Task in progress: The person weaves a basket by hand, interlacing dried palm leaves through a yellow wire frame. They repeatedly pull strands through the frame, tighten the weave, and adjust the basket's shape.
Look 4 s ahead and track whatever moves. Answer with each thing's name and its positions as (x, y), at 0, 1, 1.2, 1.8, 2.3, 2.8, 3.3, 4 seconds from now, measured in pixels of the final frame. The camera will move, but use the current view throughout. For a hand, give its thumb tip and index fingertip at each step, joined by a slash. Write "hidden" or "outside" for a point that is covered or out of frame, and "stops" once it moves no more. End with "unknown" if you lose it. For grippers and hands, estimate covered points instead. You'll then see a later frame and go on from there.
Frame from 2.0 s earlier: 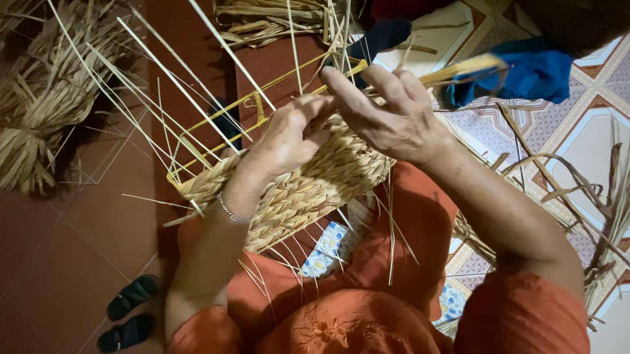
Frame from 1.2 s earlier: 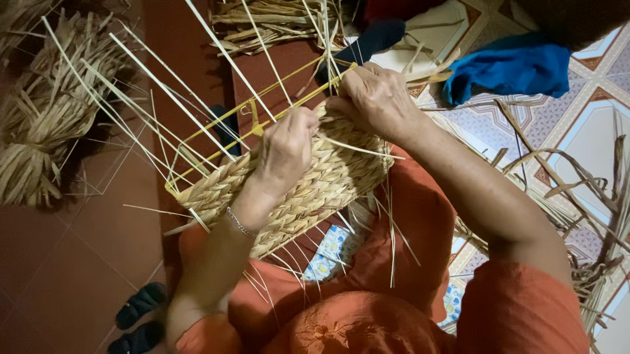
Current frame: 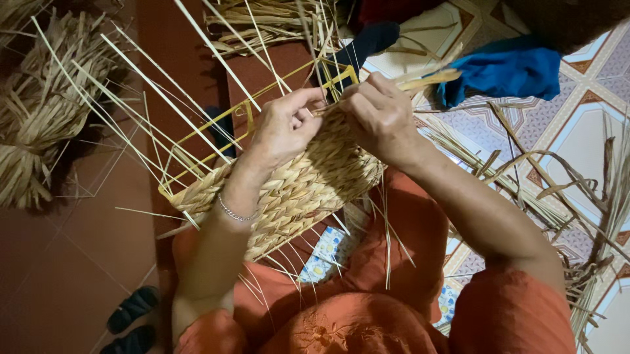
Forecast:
woven basket on yellow wire frame: (281, 182) (283, 180) (283, 181) (283, 181) (278, 177) (273, 167) (267, 162) (249, 172)
left hand: (315, 118)/(322, 98) (316, 110)/(331, 107) (325, 119)/(329, 112) (327, 109)/(326, 106) (316, 92)/(315, 83) (253, 148)/(230, 131) (189, 162)/(184, 156) (161, 176)/(174, 174)
right hand: (349, 103)/(351, 106) (385, 47)/(389, 36) (405, 65)/(410, 62) (350, 107)/(367, 93) (385, 94)/(403, 86) (377, 140)/(381, 121) (368, 175)/(396, 146) (448, 190)/(448, 183)

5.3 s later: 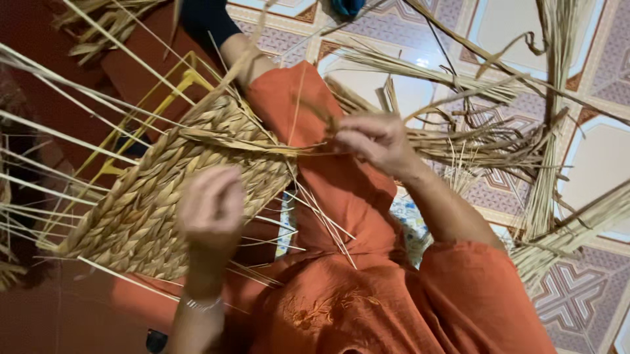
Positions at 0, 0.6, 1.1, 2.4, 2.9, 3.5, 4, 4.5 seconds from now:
woven basket on yellow wire frame: (167, 182) (167, 182) (167, 182) (167, 182) (167, 182) (167, 182) (167, 182) (181, 197)
loose bundle of brown dried leaves: (448, 141) (448, 141) (448, 141) (462, 97) (441, 83) stops
long dried leaf strand: hidden hidden (413, 125) (244, 99) (298, 126) (242, 166) (366, 75) (226, 106)
left hand: (234, 181)/(233, 177) (315, 143)/(314, 136) (314, 134)/(309, 118) (65, 111)/(52, 107) (303, 184)/(300, 177) (233, 175)/(224, 164) (186, 157)/(185, 151) (181, 126)/(177, 127)
right hand: (341, 134)/(333, 126) (339, 121)/(318, 113) (324, 119)/(298, 109) (451, 82)/(450, 79) (366, 168)/(364, 137) (263, 172)/(255, 167) (429, 21)/(428, 2) (250, 99)/(250, 96)

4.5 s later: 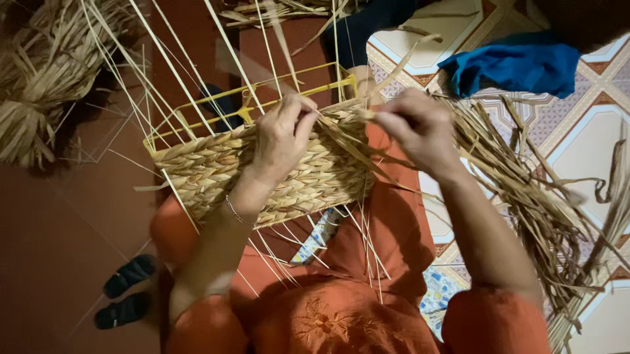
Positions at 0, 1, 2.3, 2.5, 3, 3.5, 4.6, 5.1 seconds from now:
long dried leaf strand: (359, 115) (385, 126) (376, 115) (376, 117) (377, 116) (425, 87) (459, 31) (376, 29)
left hand: (314, 110)/(311, 109) (316, 93)/(315, 59) (335, 109)/(335, 115) (341, 92)/(332, 82) (333, 97)/(332, 98) (343, 96)/(343, 74) (349, 90)/(344, 91) (343, 92)/(336, 84)
right hand: (382, 120)/(383, 118) (359, 149)/(355, 126) (366, 92)/(386, 92) (374, 103)/(383, 107) (374, 96)/(389, 97) (373, 138)/(388, 104) (511, 43)/(522, 47) (370, 97)/(365, 65)

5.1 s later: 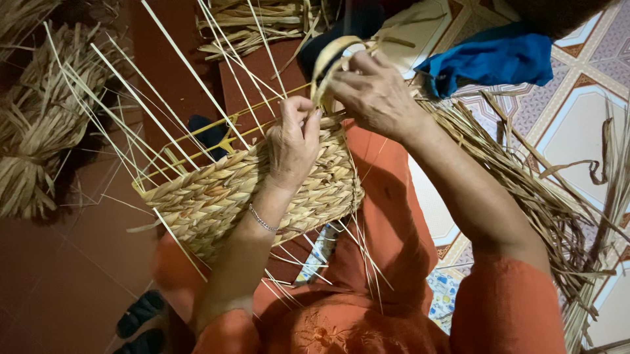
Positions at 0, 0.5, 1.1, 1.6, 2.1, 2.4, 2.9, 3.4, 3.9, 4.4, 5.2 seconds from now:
long dried leaf strand: (335, 49) (340, 68) (378, 65) (363, 98) (373, 108) (370, 110) (207, 105) (215, 145) (234, 147) (266, 129) (395, 69)
left hand: (315, 110)/(305, 103) (317, 109)/(309, 106) (309, 130)/(310, 111) (318, 137)/(312, 124) (331, 121)/(340, 92) (338, 125)/(338, 120) (231, 88)/(231, 90) (243, 126)/(246, 121) (244, 138)/(246, 137) (239, 136)/(239, 132) (241, 143)/(238, 137)
right hand: (341, 111)/(330, 83) (364, 118)/(357, 103) (332, 101)/(329, 97) (328, 111)/(337, 103) (333, 95)/(336, 96) (335, 105)/(330, 97) (344, 105)/(329, 99) (355, 85)/(355, 86) (359, 80)/(351, 87) (378, 63)/(381, 76) (421, 41)/(423, 40)

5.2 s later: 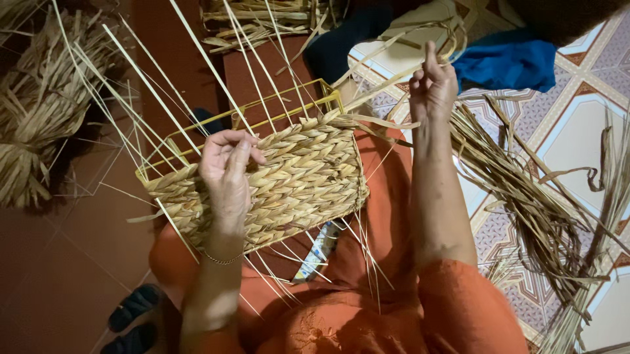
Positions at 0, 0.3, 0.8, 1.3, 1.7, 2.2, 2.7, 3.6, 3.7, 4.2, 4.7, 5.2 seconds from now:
long dried leaf strand: (404, 74) (405, 45) (284, 186) (270, 176) (272, 182) (269, 206) (294, 242) (283, 230) stops
left hand: (248, 140)/(245, 134) (263, 142)/(261, 136) (305, 142)/(321, 130) (280, 138)/(302, 126) (285, 142)/(304, 129) (301, 150)/(305, 135) (335, 185)/(351, 163) (310, 113)/(310, 98) (308, 109)/(316, 97) (315, 118)/(322, 86) (317, 117)/(323, 97) (324, 104)/(324, 105)
right hand: (432, 47)/(433, 45) (458, 5)/outside (277, 236)/(260, 223) (357, 132)/(350, 125) (339, 108)/(340, 99) (347, 93)/(347, 95) (336, 97)/(333, 99) (335, 105)/(330, 103) (334, 106)/(330, 102) (336, 101)/(330, 106) (338, 104)/(333, 96) (340, 100)/(341, 99)

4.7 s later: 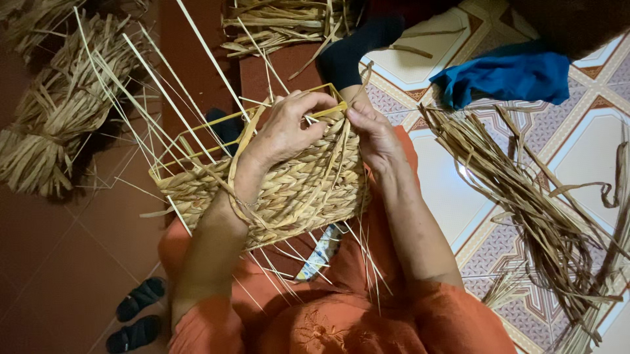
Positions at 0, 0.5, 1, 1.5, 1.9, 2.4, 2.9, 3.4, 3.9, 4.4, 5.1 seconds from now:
woven basket on yellow wire frame: (264, 175) (264, 175) (260, 187) (262, 190) (259, 182) (261, 178) (257, 180) (256, 181) (256, 183) stops
long dried leaf strand: (290, 234) (290, 234) (290, 234) (290, 234) (256, 262) (293, 231) (293, 231) (293, 218) (329, 175) (229, 205) (216, 218)
left hand: (326, 126)/(333, 107) (334, 113)/(334, 115) (335, 125)/(352, 104) (361, 104)/(348, 111) (321, 182)/(316, 186) (236, 249)/(242, 240) (321, 156)/(317, 119) (311, 148)/(315, 133) (326, 112)/(319, 108) (305, 189)/(237, 128) (282, 145)/(275, 143)
right hand: (348, 113)/(344, 105) (350, 110)/(350, 109) (347, 113)/(346, 96) (348, 112)/(350, 94) (348, 109)/(359, 110) (350, 105)/(360, 105) (339, 113)/(339, 105) (339, 130)/(334, 119) (343, 112)/(339, 104) (329, 120)/(329, 113) (324, 115)/(332, 114)

